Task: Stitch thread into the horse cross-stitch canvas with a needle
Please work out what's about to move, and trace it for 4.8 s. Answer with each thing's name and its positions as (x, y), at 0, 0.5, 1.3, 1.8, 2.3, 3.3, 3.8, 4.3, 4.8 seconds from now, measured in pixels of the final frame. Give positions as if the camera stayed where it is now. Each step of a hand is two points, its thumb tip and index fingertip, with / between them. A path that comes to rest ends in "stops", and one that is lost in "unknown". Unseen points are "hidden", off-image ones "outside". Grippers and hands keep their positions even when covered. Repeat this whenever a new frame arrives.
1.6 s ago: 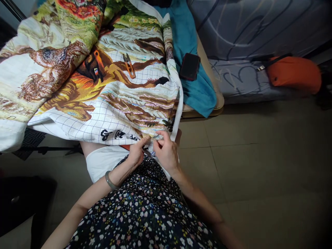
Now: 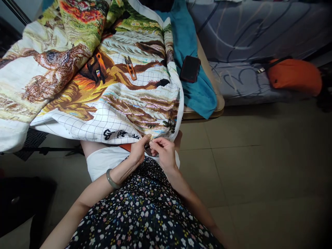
left hand: (151, 134)/(147, 136) (152, 134)/(148, 134) (152, 134)/(148, 136) (152, 134)/(147, 135) (151, 134)/(147, 135) (151, 136)/(149, 136) (149, 135)/(143, 127) (151, 136)/(146, 128) (151, 139)/(149, 135)
right hand: (151, 142)/(151, 144) (152, 142)/(151, 144) (151, 143)/(150, 143) (152, 142)/(151, 143) (151, 142)/(150, 143) (153, 138)/(153, 134) unknown

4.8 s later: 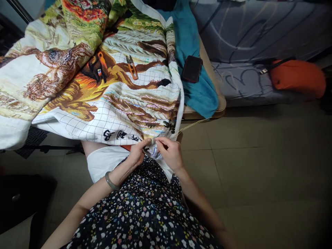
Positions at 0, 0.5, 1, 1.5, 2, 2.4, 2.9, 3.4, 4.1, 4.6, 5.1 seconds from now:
needle with yellow thread: (155, 140) (153, 139) (154, 139) (153, 139) (152, 140) (152, 140) (151, 139) (174, 134) (153, 139) (151, 142) (155, 140)
right hand: (157, 141)/(153, 140) (156, 140)/(152, 140) (156, 139)/(154, 139) (156, 140)/(153, 140) (154, 141)/(151, 141) (154, 140)/(151, 141) (153, 139)/(151, 141) (174, 137)/(171, 132) (156, 139)/(154, 141) (158, 138)/(155, 144) (162, 136)/(159, 140)

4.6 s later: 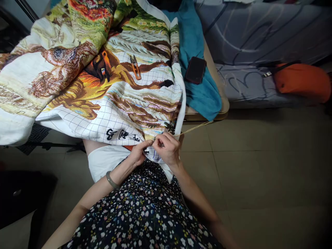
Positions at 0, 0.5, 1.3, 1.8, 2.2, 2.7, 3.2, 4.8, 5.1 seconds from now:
right hand: (160, 138)/(157, 144) (164, 137)/(161, 140) (159, 142)/(153, 140) (157, 142)/(152, 140) (156, 141)/(155, 136) (158, 138)/(156, 137) (158, 139)/(157, 142) (151, 142)/(151, 143) (152, 142)/(151, 144)

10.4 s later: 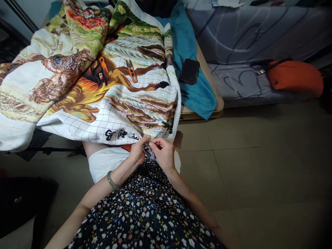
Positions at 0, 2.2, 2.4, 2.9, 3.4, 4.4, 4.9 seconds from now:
needle with yellow thread: (150, 142) hidden (154, 141) (154, 140) (153, 140) (153, 138) (180, 141)

